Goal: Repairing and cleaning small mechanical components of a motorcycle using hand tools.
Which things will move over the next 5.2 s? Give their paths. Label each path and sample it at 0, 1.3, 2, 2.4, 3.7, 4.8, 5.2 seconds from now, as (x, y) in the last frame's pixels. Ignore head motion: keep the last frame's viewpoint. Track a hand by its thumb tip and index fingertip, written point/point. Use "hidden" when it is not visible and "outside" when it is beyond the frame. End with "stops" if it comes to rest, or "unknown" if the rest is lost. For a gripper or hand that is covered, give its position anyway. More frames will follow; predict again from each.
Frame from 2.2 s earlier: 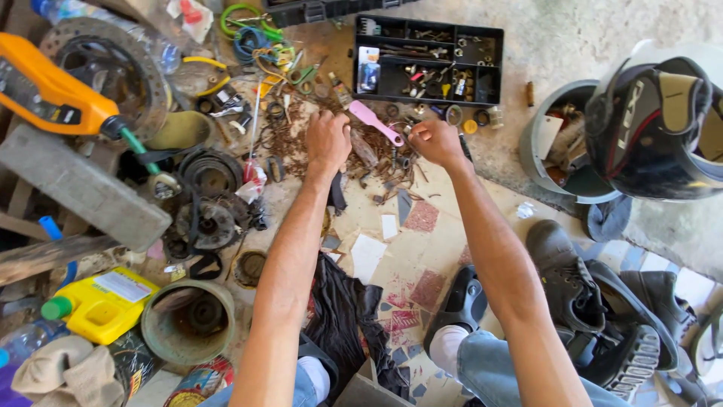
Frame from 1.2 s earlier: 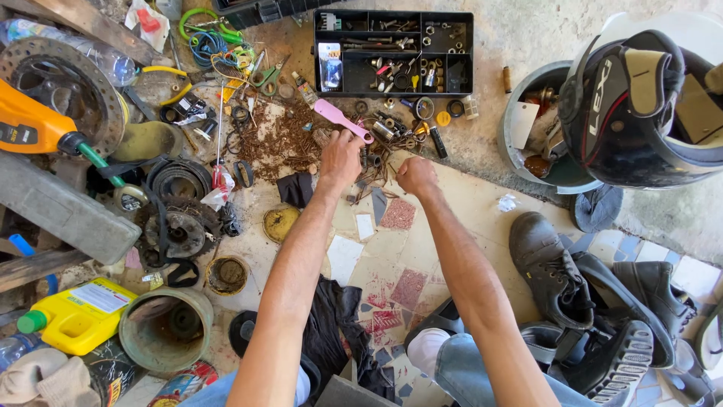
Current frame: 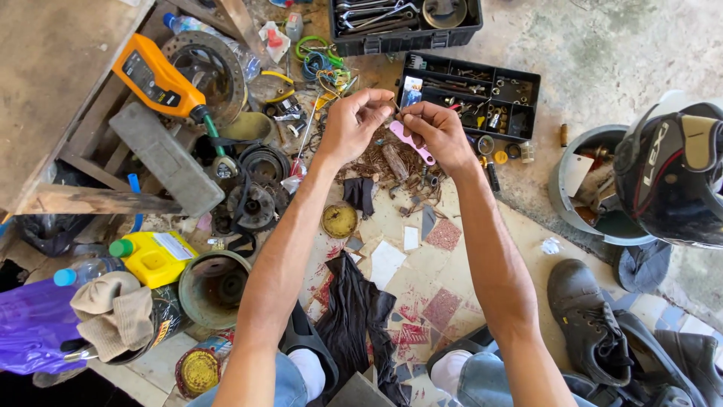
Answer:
worn brown sandpaper piece: (395, 162) (404, 110) (353, 47) (422, 46) (354, 115) (344, 97) (421, 27)
thin rusty nail: (395, 106) (354, 87) (342, 89) (329, 90) hidden hidden (360, 123)
left hand: (390, 110)/(391, 95) (355, 94)/(356, 83) (348, 69)/(348, 65) (321, 109)/(334, 111) (348, 123)/(355, 101) (340, 106)/(360, 93) (363, 137)/(374, 109)
right hand: (407, 118)/(401, 118) (405, 123)/(413, 115) (356, 59)/(364, 59) (430, 59)/(431, 50) (363, 130)/(371, 111) (348, 104)/(352, 89) (425, 40)/(433, 37)

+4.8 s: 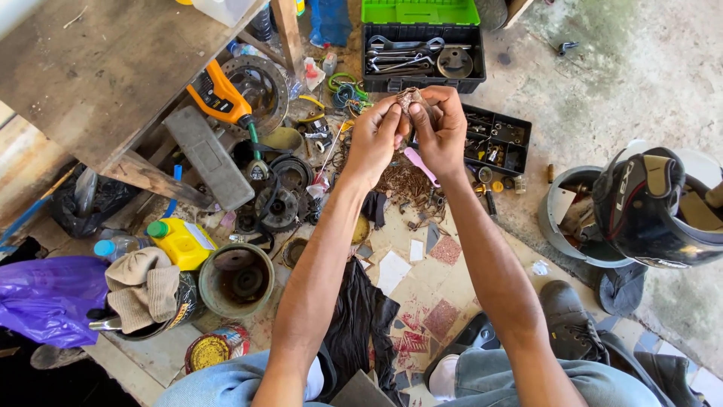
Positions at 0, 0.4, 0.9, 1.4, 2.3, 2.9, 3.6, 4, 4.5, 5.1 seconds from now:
small black rag: (374, 207) (374, 207) (374, 207) (374, 207) (374, 207) (374, 207) (383, 176) (422, 94) (433, 63) (426, 78)
worn brown sandpaper piece: (409, 99) (468, 59) (418, 106) (435, 104) (397, 141) (365, 174) stops
thin rusty nail: hidden (411, 124) (414, 119) (418, 115) (347, 132) (357, 141) hidden hidden hidden hidden
left hand: (400, 109)/(414, 103) (412, 134)/(422, 116) (414, 127)/(421, 112) (413, 124)/(417, 109) (355, 137)/(359, 132) (358, 149)/(362, 141) (367, 126)/(372, 125) (405, 91)/(405, 91) (416, 78)/(422, 57) (408, 73)/(416, 83)
right hand: (410, 106)/(416, 95) (468, 69)/(472, 68) (423, 111)/(430, 103) (441, 110)/(446, 104) (403, 139)/(402, 136) (383, 169)/(386, 163) (388, 167)/(391, 163) (441, 82)/(446, 86) (436, 60)/(426, 51) (438, 54)/(416, 65)

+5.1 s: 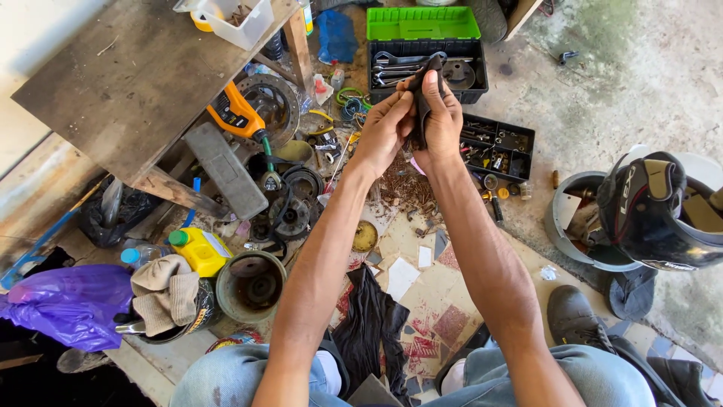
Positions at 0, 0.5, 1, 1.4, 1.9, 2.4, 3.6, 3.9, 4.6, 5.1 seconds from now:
small black rag: (425, 96) (436, 97) (388, 173) (354, 193) stops
thin rusty nail: hidden (353, 110) (352, 126) (367, 119) (381, 111) (377, 111) outside outside hidden hidden
left hand: (406, 92)/(415, 102) (350, 112)/(356, 129) (350, 130)/(353, 123) (358, 123)/(359, 117) (369, 119)/(369, 110) (368, 120)/(365, 104) outside (235, 3)/outside (236, 15)/(226, 1) outside
right hand: (434, 75)/(413, 86) (469, 66)/(437, 70) (387, 160)/(389, 157) (389, 116)/(376, 118) (399, 106)/(394, 98) (401, 104)/(402, 89) outside outside (279, 1)/outside outside

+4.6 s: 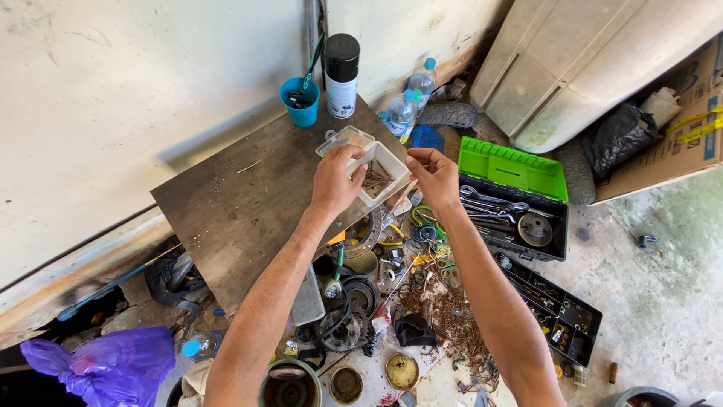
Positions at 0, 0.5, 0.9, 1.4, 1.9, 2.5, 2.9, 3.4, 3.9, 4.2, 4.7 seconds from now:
long rusty metal pin: hidden hidden hidden hidden hidden hidden hidden hidden (497, 330) (510, 317) (576, 307)
left hand: (364, 167)/(361, 154) (403, 173)/(401, 161) (468, 208)/(468, 197) (531, 277)/(538, 265) (511, 318)/(512, 306) (475, 315)/(477, 310) (472, 324)/(470, 317) (484, 327)/(486, 320) (480, 305)/(480, 300) (489, 303)/(489, 294) (563, 312)/(566, 300)
right hand: (408, 160)/(409, 154) (436, 172)/(437, 165) (494, 218)/(495, 209) (550, 288)/(548, 277) (543, 323)/(543, 310) (524, 326)/(527, 320) (510, 325)/(513, 323) (489, 341)/(495, 339) (501, 335)/(507, 338) (526, 322)/(527, 321) (596, 312)/(596, 306)

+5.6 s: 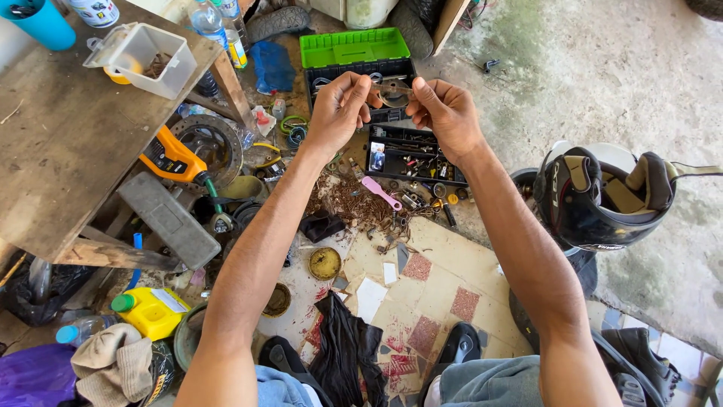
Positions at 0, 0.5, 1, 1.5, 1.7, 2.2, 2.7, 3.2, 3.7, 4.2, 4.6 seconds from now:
pink-handled brush: (381, 192) (381, 192) (381, 192) (374, 186) (376, 188) (394, 106) (385, 87) (404, 116) (366, 85) (380, 127) (371, 86)
long rusty metal pin: (391, 90) (378, 97) (349, 162) (352, 167) (353, 155) (348, 94) (366, 95) (361, 66) (357, 80) (354, 91) (356, 100)
left hand: (367, 80)/(374, 94) (359, 87)/(369, 97) (345, 159)/(350, 161) (357, 174)/(359, 170) (355, 164)/(360, 160) (349, 110)/(351, 106) (374, 119)/(374, 114) (350, 83)/(364, 85) (362, 107)/(364, 105) (344, 106)/(356, 111) (354, 106)/(369, 101)
right hand: (419, 82)/(413, 101) (401, 94)/(398, 111) (380, 165)/(385, 171) (384, 190)/(386, 181) (388, 193)/(388, 187) (391, 114)/(395, 120) (389, 102)/(391, 111) (404, 125)/(409, 137) (372, 101)/(380, 110) (383, 136)/(390, 148) (375, 105)/(376, 117)

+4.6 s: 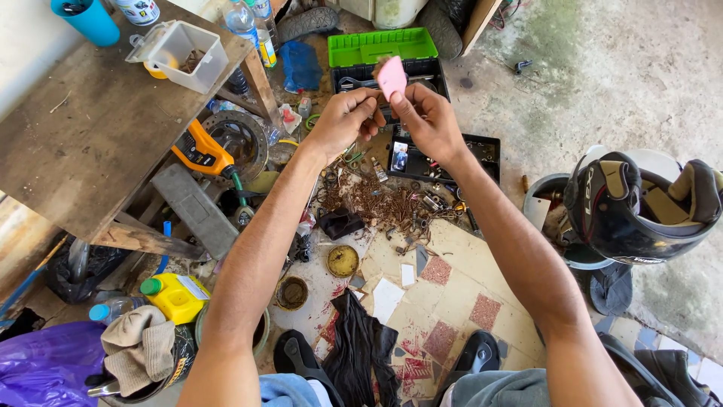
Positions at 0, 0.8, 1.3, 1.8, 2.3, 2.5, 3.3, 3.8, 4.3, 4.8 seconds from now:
pink-handled brush: (393, 83) (383, 89) (400, 112) (385, 120) (386, 81) (396, 108) (390, 116) (382, 96) (385, 111) (374, 167)
long rusty metal pin: (376, 95) (371, 95) (368, 94) (369, 91) (366, 101) (369, 93) (362, 89) (358, 94) (349, 98) (327, 153)
left hand: (375, 100)/(389, 96) (375, 115)/(379, 100) (360, 116)/(370, 101) (357, 109)/(373, 96) (359, 110)/(375, 103) (356, 111)/(373, 105) (353, 110)/(354, 98) (354, 108)/(354, 96) (344, 114)/(352, 112) (328, 165)/(327, 162)
right hand: (396, 99)/(396, 112) (386, 104)/(389, 116) (404, 123)/(414, 130) (387, 128)/(399, 134) (388, 97)/(396, 107) (402, 116)/(410, 125) (398, 124)/(407, 131) (384, 106)/(396, 114) (387, 118)/(386, 126) (376, 176)/(379, 174)

